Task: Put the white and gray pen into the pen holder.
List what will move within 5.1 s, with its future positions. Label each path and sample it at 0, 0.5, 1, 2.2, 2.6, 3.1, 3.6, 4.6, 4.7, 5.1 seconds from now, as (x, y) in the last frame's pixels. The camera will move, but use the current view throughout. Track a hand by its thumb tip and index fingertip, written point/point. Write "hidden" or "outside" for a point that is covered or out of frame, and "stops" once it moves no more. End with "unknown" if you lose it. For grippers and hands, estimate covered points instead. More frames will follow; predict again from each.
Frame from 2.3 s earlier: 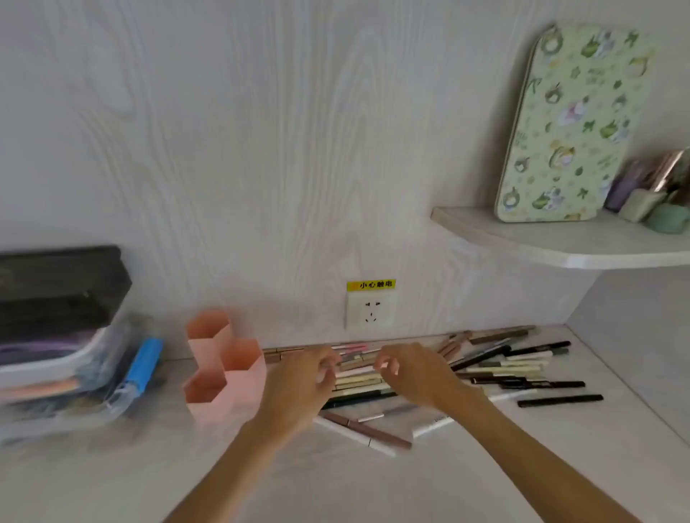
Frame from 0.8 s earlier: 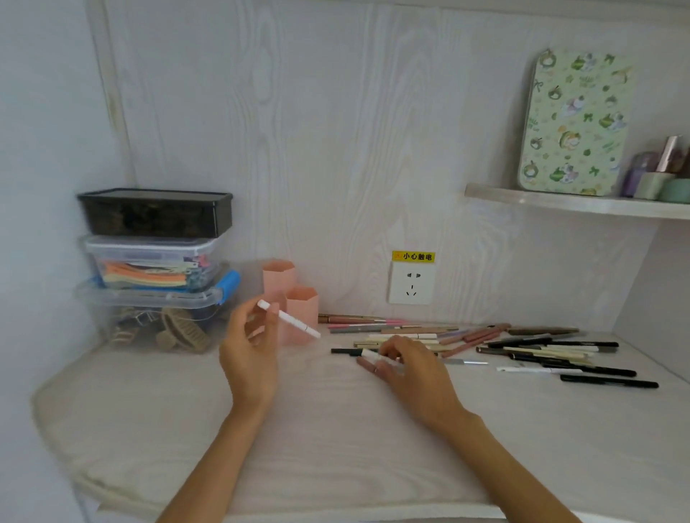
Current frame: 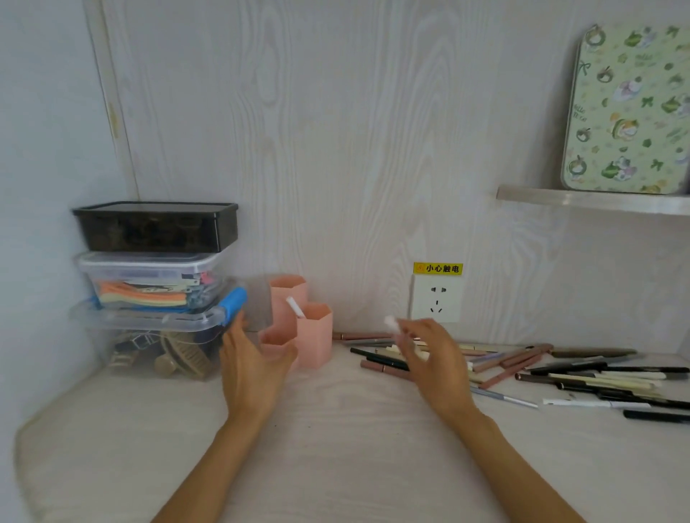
pink hexagonal pen holder: (296, 329) (322, 336) (310, 333) stops
white pen with printed label: (397, 328) (416, 297) (322, 302) stops
thick dusty-rose pen: (386, 370) (386, 370) (386, 370) (386, 370) (392, 375) (390, 380) (386, 368) (267, 326) (269, 326) (279, 327)
slim gold pen: hidden hidden hidden (421, 324) (408, 293) (333, 253) (311, 285) stops
left hand: (295, 345)/(242, 312) (319, 352)/(289, 328) (308, 345)/(264, 321) (375, 372)/(380, 371) (361, 369)/(366, 370) (354, 381)/(360, 372) (352, 354)/(357, 345) (314, 345)/(249, 300) (314, 349)/(250, 298) (327, 330)/(262, 284)
right hand: (396, 336)/(389, 321) (423, 291)/(448, 270) (341, 298)/(338, 274) (427, 328)/(428, 321) (441, 318)/(435, 313) (354, 235)/(366, 226) (393, 305)/(390, 298) (403, 362)/(404, 355) (400, 362)/(401, 356) (401, 349)/(400, 348)

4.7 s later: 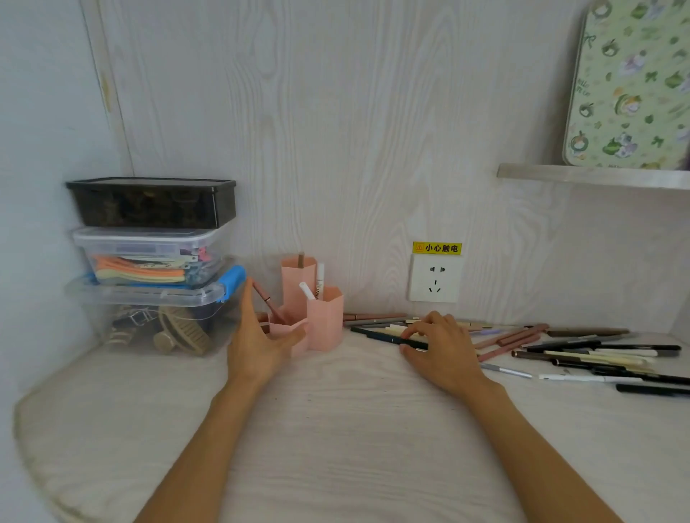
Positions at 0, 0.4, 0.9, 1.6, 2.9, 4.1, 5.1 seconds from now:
slim black pen: hidden (386, 324) (477, 306) (471, 306) (308, 261) stops
slim dark green pen: (389, 338) (389, 338) (412, 341) (411, 347) (351, 357) (315, 364) (312, 216)
slim gray pen with silver cap: (505, 370) (505, 370) (505, 370) (505, 370) hidden (398, 380) (372, 354)
left hand: (313, 326)/(249, 276) (327, 305)/(261, 259) (394, 341)/(410, 318) (404, 338)/(417, 332) (348, 381)/(340, 363) (280, 349)/(277, 347) (303, 171)/(288, 166)
right hand: (399, 339)/(400, 334) (400, 327)/(399, 326) (480, 299)/(481, 291) (473, 303)/(479, 297) (395, 279)/(392, 276) (411, 377)/(404, 374) (379, 348)/(371, 346)

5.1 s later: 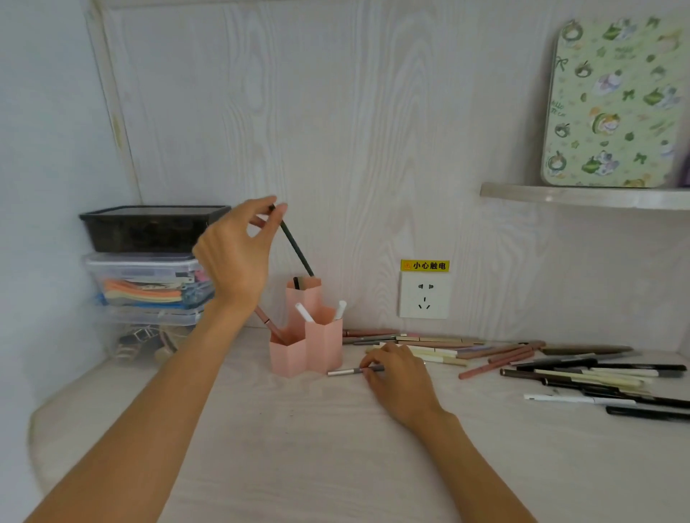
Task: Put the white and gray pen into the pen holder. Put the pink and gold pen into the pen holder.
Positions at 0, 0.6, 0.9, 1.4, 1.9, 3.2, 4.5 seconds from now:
slim dark green pen: (292, 242) (299, 279) stops
slim gray pen with silver cap: (358, 371) (396, 316) (361, 240) (306, 271) stops
gray pen: hidden hidden hidden hidden (359, 355) (371, 351) (300, 300)
left hand: (280, 202)/(268, 196) (288, 318)/(257, 295) (309, 354)/(278, 327) (293, 349)/(277, 338) (331, 367)/(330, 359) (288, 311)/(286, 299) (306, 348)/(291, 342)
right hand: (366, 365)/(358, 363) (397, 307)/(399, 299) (367, 230)/(401, 192) (346, 273)/(337, 273) (369, 353)/(364, 339) (364, 352)/(359, 347) (376, 320)/(363, 299)

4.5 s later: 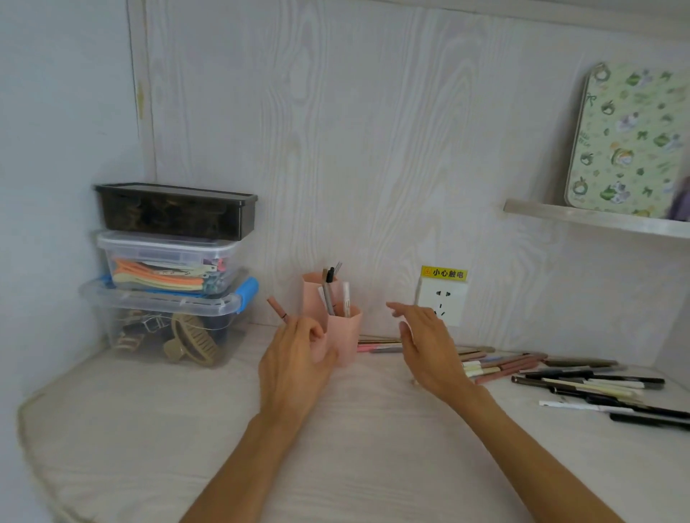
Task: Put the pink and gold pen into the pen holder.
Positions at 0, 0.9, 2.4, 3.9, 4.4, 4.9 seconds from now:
slim gray pen with silver cap: (386, 350) (392, 363) (344, 305) (322, 269) stops
slim pink and silver pen: (379, 346) (398, 359) (372, 377) (361, 238) (337, 270) (337, 270)
slim pink and silver pen: hidden (392, 345) (392, 345) (392, 345) (392, 345) (385, 369)
left hand: (334, 347)/(321, 340) (371, 356)/(378, 342) (344, 325)/(349, 317) (315, 330)/(303, 337) (329, 346)/(323, 344) (352, 371)/(357, 354)
right hand: (403, 323)/(389, 301) (409, 358)/(394, 351) (390, 372)/(385, 369) (376, 225)/(387, 207) (387, 284)/(376, 284) (395, 365)/(386, 351)

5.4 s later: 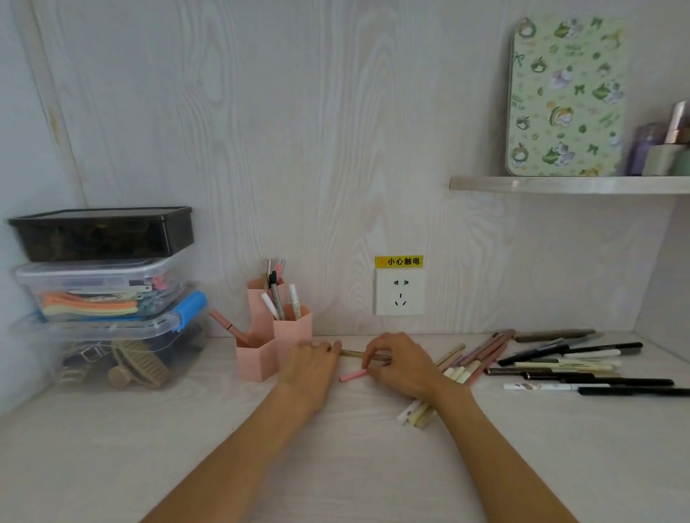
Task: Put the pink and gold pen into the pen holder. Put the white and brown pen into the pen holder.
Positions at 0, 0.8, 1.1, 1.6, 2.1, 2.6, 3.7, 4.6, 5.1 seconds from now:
pink hexagonal pen holder: (273, 332) (273, 332) (273, 332) (273, 332) (281, 334) (310, 329) (321, 325) stops
slim pink and silver pen: (364, 372) (345, 358) (346, 357) (344, 353) (381, 275) (311, 239) (295, 277) stops
slim gold pen: (361, 355) (284, 260) (235, 260) (272, 267) (308, 269) stops
thick white pen: (411, 411) (411, 411) (411, 411) (411, 411) (411, 411) (411, 411) (356, 369) (325, 352) (306, 273)
slim bronze pen: (448, 357) (448, 357) (448, 357) (448, 357) (448, 357) hidden hidden (377, 348) (369, 350)
left hand: (318, 364)/(335, 334) (257, 277)/(252, 286) (186, 237)/(199, 236) (246, 268)/(278, 247) (246, 353)/(265, 351) (301, 351)/(307, 336) (352, 374)/(351, 364) (322, 353)/(321, 346) (307, 257)/(297, 242)
right hand: (367, 367)/(359, 368) (350, 353)/(348, 350) (352, 355)/(347, 352) (348, 350)/(345, 349) (390, 266)/(410, 236) (320, 234)/(331, 195) (383, 348)/(369, 346) (371, 347)/(371, 335) (366, 364)/(360, 354)

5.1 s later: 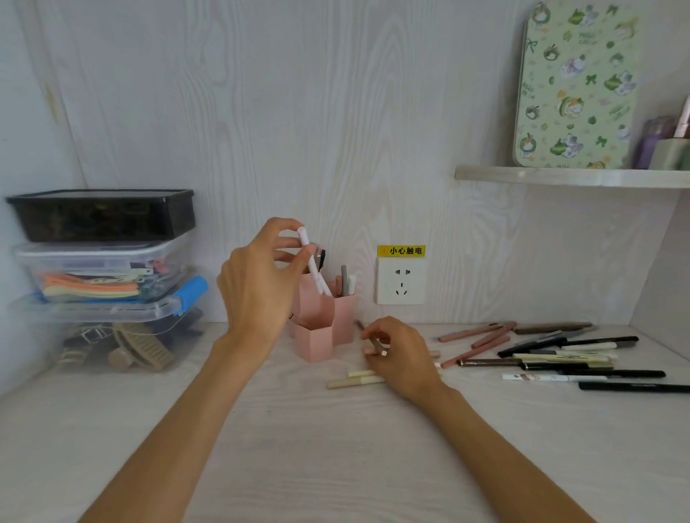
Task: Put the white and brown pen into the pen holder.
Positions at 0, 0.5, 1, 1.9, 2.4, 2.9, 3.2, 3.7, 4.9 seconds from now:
thick white pen: (310, 259) (321, 304) (300, 305) stops
slim bronze pen: (371, 338) (377, 324) (364, 337) (291, 231) (272, 217) (280, 217) (304, 255) (312, 257) (312, 257)
pink and gold pen: hidden hidden hidden (384, 367) (384, 367) (384, 367) (387, 365) (370, 357) (347, 282)
white pen with tan cap: (363, 381) (363, 381) (363, 381) (363, 381) (363, 381) (363, 381) (363, 381) (374, 390) (276, 354)
left hand: (311, 243)/(302, 227) (311, 294)/(307, 274) (363, 332)/(345, 323) (264, 211)/(263, 205) (256, 167)/(257, 167) (259, 178)/(258, 171) (305, 248)/(308, 250) (362, 393)/(354, 361) (303, 341)/(302, 340)
right hand: (366, 352)/(361, 342) (371, 327)/(372, 320) (363, 343)/(353, 336) (372, 336)/(366, 336) (408, 339)/(384, 336) (397, 370)/(378, 356) (394, 370)/(380, 357) (375, 365)/(364, 351) (371, 289)/(364, 283)

